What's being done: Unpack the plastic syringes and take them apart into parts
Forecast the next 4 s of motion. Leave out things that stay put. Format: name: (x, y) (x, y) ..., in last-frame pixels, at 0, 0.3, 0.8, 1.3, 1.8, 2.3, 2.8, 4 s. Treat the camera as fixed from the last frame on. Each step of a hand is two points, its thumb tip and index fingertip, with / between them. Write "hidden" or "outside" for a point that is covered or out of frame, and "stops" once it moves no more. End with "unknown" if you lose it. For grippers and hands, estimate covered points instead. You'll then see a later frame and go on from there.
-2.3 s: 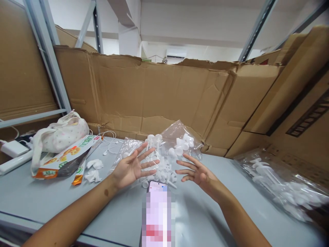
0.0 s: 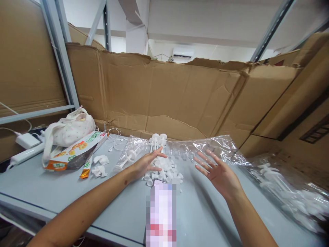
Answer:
clear plastic bag: (212, 151) (211, 151) (180, 186) (165, 195) (167, 190) (163, 182) (163, 183) (179, 156)
left hand: (157, 150)/(167, 158) (158, 151)/(163, 157) (156, 152)/(158, 159) (162, 165)/(157, 171) (159, 170)/(155, 174) (155, 161)/(152, 167) (156, 161)/(152, 167) (162, 175)/(157, 177)
right hand: (213, 155)/(207, 149) (213, 155)/(205, 148) (189, 175)/(175, 169) (184, 169)/(180, 176) (193, 164)/(188, 168) (180, 177)/(183, 185) (182, 175)/(181, 183) (193, 164)/(192, 170)

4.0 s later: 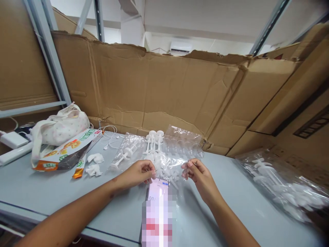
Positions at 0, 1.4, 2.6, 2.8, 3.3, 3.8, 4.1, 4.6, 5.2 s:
clear plastic bag: (176, 154) (165, 157) (166, 164) (165, 166) (166, 163) (169, 151) (171, 153) (165, 164) (160, 157)
left hand: (158, 172)/(153, 175) (150, 160)/(149, 154) (163, 160)/(160, 159) (162, 161)/(158, 154) (160, 162)/(154, 146) (161, 162)/(157, 147) (156, 158)/(155, 146) (153, 161)/(153, 145) (151, 164)/(153, 143)
right hand: (189, 161)/(189, 167) (177, 170)/(178, 171) (176, 166)/(179, 155) (173, 165)/(178, 155) (174, 167)/(178, 153) (174, 168)/(176, 151) (178, 165)/(181, 150) (180, 168)/(188, 149) (175, 179)/(180, 154)

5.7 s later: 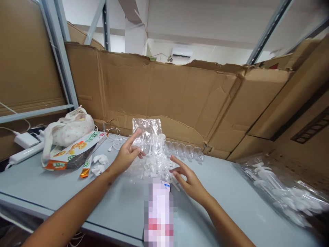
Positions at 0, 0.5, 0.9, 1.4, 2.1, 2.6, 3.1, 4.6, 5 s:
clear plastic bag: (149, 148) (114, 142) (113, 141) (130, 158) (134, 159) (133, 160) (132, 159) (131, 156) (131, 156)
clear syringe barrel: (136, 147) (135, 147) (134, 146) (172, 138) (184, 147) (189, 150) (189, 152) (182, 175) (179, 172)
white syringe plunger with cap: (122, 162) (119, 163) (116, 164) (173, 162) (187, 174) (192, 174) (196, 177) (199, 167) (198, 168)
small white syringe nozzle: hidden hidden hidden (173, 127) (184, 135) (188, 139) (186, 142) (168, 181) (164, 174)
left hand: (142, 149)/(140, 128) (107, 142)/(99, 120) (103, 144)/(99, 129) (123, 152)/(129, 144) (135, 148)/(139, 143) (142, 149)/(143, 143) (142, 149)/(143, 146) (171, 183)/(162, 190) (168, 175)/(165, 178)
right hand: (175, 171)/(172, 156) (134, 160)/(128, 159) (137, 152)/(129, 147) (178, 153)/(173, 142) (188, 160)/(184, 149) (191, 164)/(190, 152) (190, 166)/(192, 155) (193, 174)/(189, 166) (192, 170)/(188, 162)

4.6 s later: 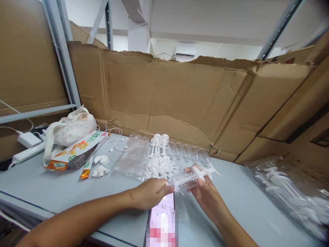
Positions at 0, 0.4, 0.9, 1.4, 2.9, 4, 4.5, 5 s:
clear syringe barrel: (186, 180) (183, 176) (185, 180) (184, 175) (182, 173) (198, 163) stops
white syringe plunger with cap: (206, 172) (205, 173) (206, 172) (206, 172) (207, 175) (220, 168) stops
small white syringe nozzle: (171, 186) (166, 177) (169, 184) (167, 178) (160, 177) hidden hidden hidden
left hand: (174, 187)/(164, 195) (171, 179)/(167, 182) (175, 188)/(164, 194) (170, 184)/(165, 180) (165, 166)/(163, 187) (162, 188)/(166, 174) (169, 175)/(173, 167) (178, 171)/(178, 164)
right hand: (199, 179)/(194, 169) (197, 174)/(193, 165) (200, 177)/(194, 170) (198, 172)/(192, 164) (199, 178)/(194, 167) (209, 165)/(208, 164) stops

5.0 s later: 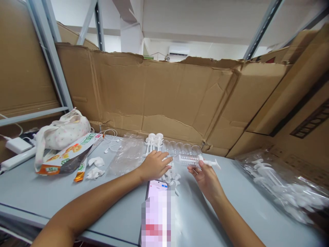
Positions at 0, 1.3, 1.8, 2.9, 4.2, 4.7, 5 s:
clear syringe barrel: (189, 159) (180, 198) (181, 192) (185, 175) (193, 170) (220, 156) (213, 155)
white syringe plunger with cap: (209, 163) (161, 181) (161, 177) (145, 128) (153, 140) (146, 144) (146, 144)
left hand: (171, 168)/(171, 161) (172, 202)/(172, 182) (171, 193)/(167, 172) (151, 132)/(152, 128) (158, 149)/(160, 144) (154, 163)/(156, 158) (151, 170)/(154, 166)
right hand: (200, 161)/(198, 160) (181, 206)/(169, 205) (172, 201)/(169, 190) (178, 180)/(177, 176) (185, 173)/(185, 162) (214, 157)/(218, 156) (210, 156)/(213, 158)

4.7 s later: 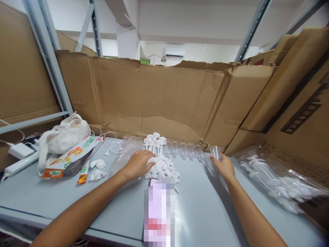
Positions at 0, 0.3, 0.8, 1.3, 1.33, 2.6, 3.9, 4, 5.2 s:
clear syringe barrel: (216, 154) (209, 154) (203, 152) (203, 152) (203, 152) (201, 155) stops
clear bag with syringe and nozzles inside: hidden hidden (269, 173) (269, 173) (269, 173) (250, 163) (163, 165) (162, 165) (165, 164)
left hand: (154, 163)/(156, 158) (151, 170)/(154, 166) (153, 172)/(156, 169) (153, 172)/(157, 168) (153, 172)/(157, 168) (156, 174)/(159, 172) (135, 146)/(148, 142) (135, 146)/(149, 143) (143, 151)/(142, 153)
right hand: (211, 156)/(215, 154) (207, 154)/(211, 157) (203, 152)/(208, 153) (203, 150)/(210, 152) (204, 150)/(210, 152) (243, 155)/(242, 159) (185, 158)/(176, 150) (181, 162)/(175, 153) (181, 165)/(181, 157)

